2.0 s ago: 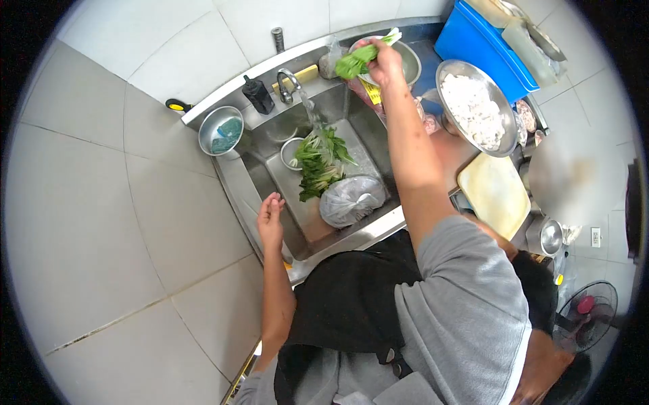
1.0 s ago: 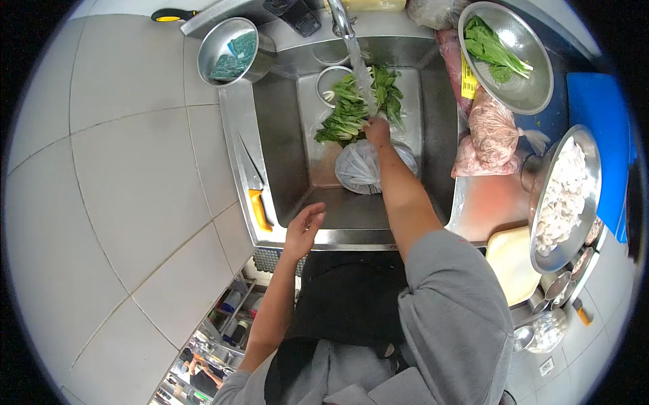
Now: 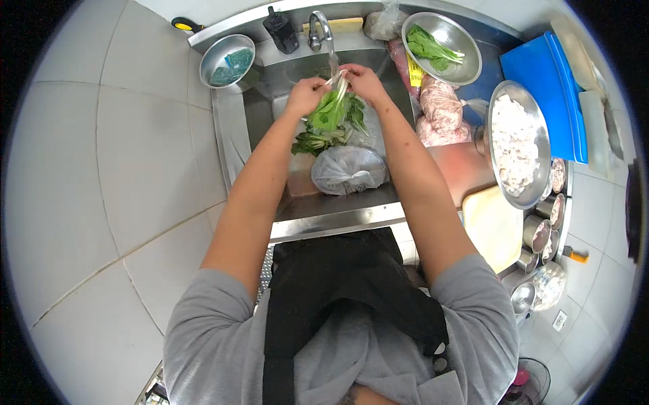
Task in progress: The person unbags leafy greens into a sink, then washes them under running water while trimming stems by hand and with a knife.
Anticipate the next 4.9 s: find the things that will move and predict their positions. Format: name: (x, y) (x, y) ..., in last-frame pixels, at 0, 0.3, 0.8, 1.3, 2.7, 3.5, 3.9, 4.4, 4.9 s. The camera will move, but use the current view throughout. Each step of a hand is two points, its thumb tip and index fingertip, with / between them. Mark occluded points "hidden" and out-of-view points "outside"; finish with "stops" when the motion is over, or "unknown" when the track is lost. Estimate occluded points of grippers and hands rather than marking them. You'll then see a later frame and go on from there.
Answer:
knife with orange handle: (243, 182) (243, 182) (243, 182) (243, 182) (243, 182) (243, 182) (243, 182) (242, 194) (306, 161)
bunch of leafy greens: (331, 103) (326, 104) (336, 111) (330, 107) (318, 72) (325, 94) (314, 118) (222, 169) (239, 158)
left hand: (329, 87)/(327, 84) (305, 84)/(303, 83) (273, 102)/(274, 96) (287, 181)/(284, 178) (360, 337)/(355, 341) (328, 173)/(316, 152) (306, 115)/(300, 108) (216, 153)/(225, 145) (243, 139)/(254, 140)
right hand: (341, 74)/(337, 72) (331, 79)/(328, 77) (336, 79)/(335, 77) (345, 81)/(342, 77) (342, 73)/(341, 69) (337, 81)/(333, 75) (307, 102)/(312, 100) (243, 210)/(251, 202) (312, 185)/(317, 182)

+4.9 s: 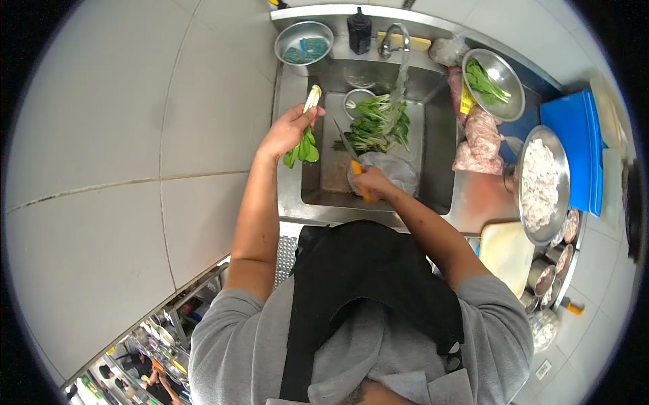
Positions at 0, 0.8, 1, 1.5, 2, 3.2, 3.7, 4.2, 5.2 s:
knife with orange handle: (352, 155) (407, 119) (410, 128) (407, 144) (426, 126) (414, 145) (414, 163) (412, 156) hidden
bunch of leafy greens: (305, 127) (375, 125) (374, 124) (367, 125) (377, 120) (402, 123) (491, 89) (486, 87) (486, 87)
left hand: (316, 111)/(323, 116) (401, 117)/(400, 119) (402, 115)/(399, 117) (392, 111)/(389, 114) (409, 112)/(405, 119) (443, 107)/(439, 114) (515, 91)/(516, 71) (370, 157)/(367, 147) (373, 135)/(367, 126)
right hand: (354, 177)/(359, 176) (416, 144)/(423, 147) (421, 152)/(427, 155) (418, 164)/(422, 167) (430, 150)/(433, 146) (418, 156)/(420, 157) (420, 176)/(424, 177) (412, 171)/(419, 170) (393, 123)/(392, 126)

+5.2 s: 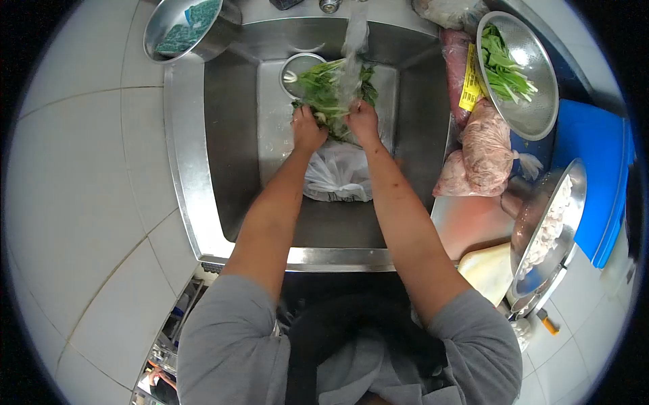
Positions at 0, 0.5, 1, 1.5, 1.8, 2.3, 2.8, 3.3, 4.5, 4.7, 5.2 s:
knife with orange handle: hidden hidden hidden (399, 174) (399, 174) (399, 174) (399, 174) hidden (382, 151) (386, 143) (359, 130)
bunch of leafy greens: (332, 117) (319, 115) (336, 97) (357, 93) (336, 101) (338, 97) (333, 107) (316, 131) (289, 153) (302, 135) (311, 125)
left hand: (321, 124)/(311, 111) (302, 122)/(294, 114) (327, 101)/(325, 88) (358, 76)/(353, 73) (340, 74)/(338, 73) (344, 80)/(349, 66) (373, 118)/(362, 73) (338, 138)/(326, 118) (310, 161)/(298, 153) (319, 146)/(308, 138) (333, 142)/(329, 130)
right hand: (350, 104)/(348, 109) (352, 102)/(347, 92) (371, 100)/(365, 85) (401, 89)/(393, 71) (357, 83)/(356, 76) (355, 72)/(352, 73) (365, 75)/(355, 71) (373, 132)/(372, 127) (379, 161)/(384, 159) (382, 170)/(388, 169) (367, 168)/(375, 166)

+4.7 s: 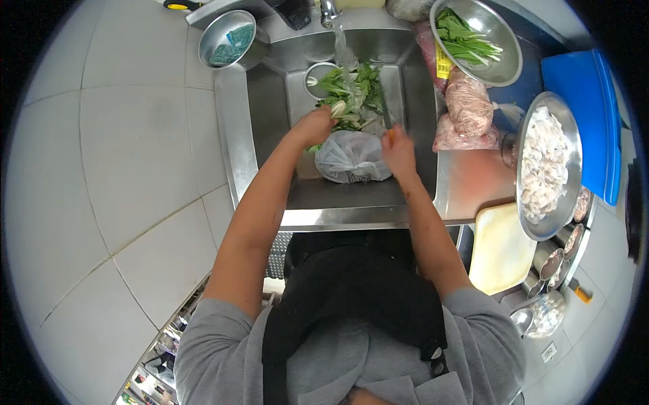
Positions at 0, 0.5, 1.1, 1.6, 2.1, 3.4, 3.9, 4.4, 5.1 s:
knife with orange handle: (386, 114) (358, 99) (380, 132) (356, 105) (387, 112) (401, 128) (392, 126) (392, 126) (388, 111)
bunch of leafy greens: (324, 124) (330, 113) (330, 111) (333, 122) (332, 117) (467, 40) stops
left hand: (335, 121)/(327, 117) (344, 114)/(341, 107) (342, 108)/(335, 103) (347, 104)/(349, 103) (348, 94)/(348, 103) (414, 116)/(412, 96) (335, 159)/(336, 145) (342, 132)/(343, 125) (352, 99)/(352, 91)
right hand: (385, 134)/(391, 134) (368, 124)/(374, 124) (385, 152)/(389, 150) (375, 135)/(380, 133) (394, 135)/(398, 134) (399, 143)/(405, 137) (353, 106)/(359, 103) (358, 105)/(364, 104) (386, 121)/(387, 122)

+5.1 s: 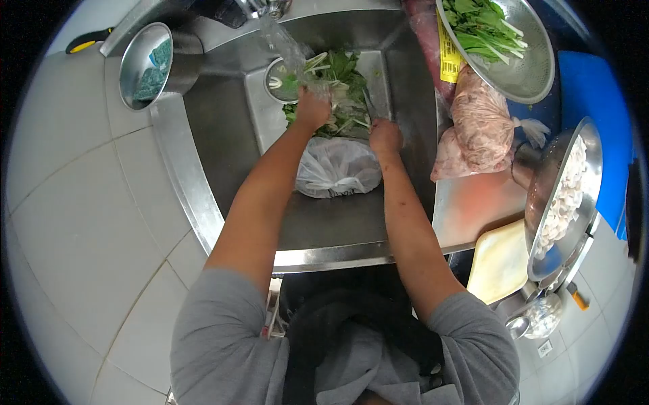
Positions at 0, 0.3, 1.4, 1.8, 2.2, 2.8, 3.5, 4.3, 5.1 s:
knife with orange handle: (371, 111) hidden hidden hidden hidden (370, 141) (370, 141) (378, 118) (329, 133)
bunch of leafy greens: (327, 109) (325, 114) (314, 113) (323, 108) (320, 106) (313, 106) (310, 119) (300, 140) (315, 125)
left hand: (325, 102)/(325, 90) (322, 107)/(317, 99) (315, 111)/(302, 99) (309, 107)/(309, 97) (316, 105)/(311, 93) (320, 104)/(310, 93) (324, 125)/(317, 108) (311, 131)/(310, 136) (323, 136)/(313, 127)
right hand: (370, 127)/(371, 127) (336, 107)/(337, 107) (327, 91)/(330, 87) (345, 91)/(342, 82) (336, 90)/(337, 84) (325, 92)/(318, 86) (319, 112)/(313, 96) (377, 133)/(383, 124) (352, 158)/(357, 151)

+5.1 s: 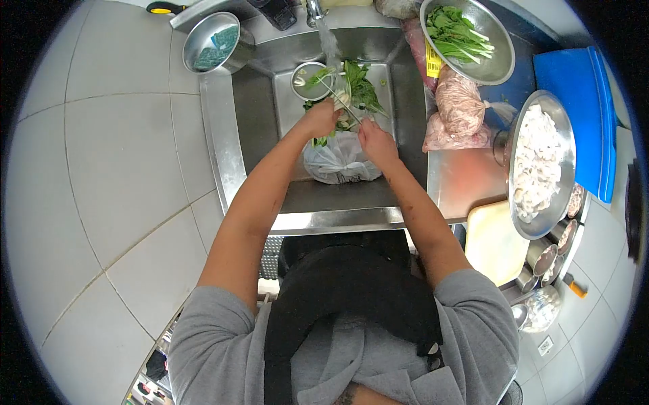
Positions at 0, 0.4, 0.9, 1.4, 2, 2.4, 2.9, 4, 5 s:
knife with orange handle: (346, 108) (375, 125) (380, 119) (383, 120) (391, 123) (387, 115) (383, 119) stops
bunch of leafy greens: (331, 117) (324, 109) (325, 117) (341, 108) (454, 39) stops
bunch of leafy greens: hidden hidden hidden hidden hidden hidden (341, 113) (335, 105) (329, 99)
left hand: (340, 112)/(333, 108) (329, 105)/(323, 99) (343, 104)/(342, 103) (375, 100)/(375, 95) (484, 29)/outside (333, 134)/(328, 124) (323, 132)/(319, 125) (331, 94)/(330, 91) (324, 86)/(322, 86)
right hand: (361, 131)/(365, 126) (383, 144)/(385, 142) (381, 128)/(385, 127) (383, 140)/(387, 132) (387, 140)/(394, 129) (385, 136)/(391, 123) (344, 101)/(345, 90) (347, 89)/(344, 79) (338, 94)/(337, 94)

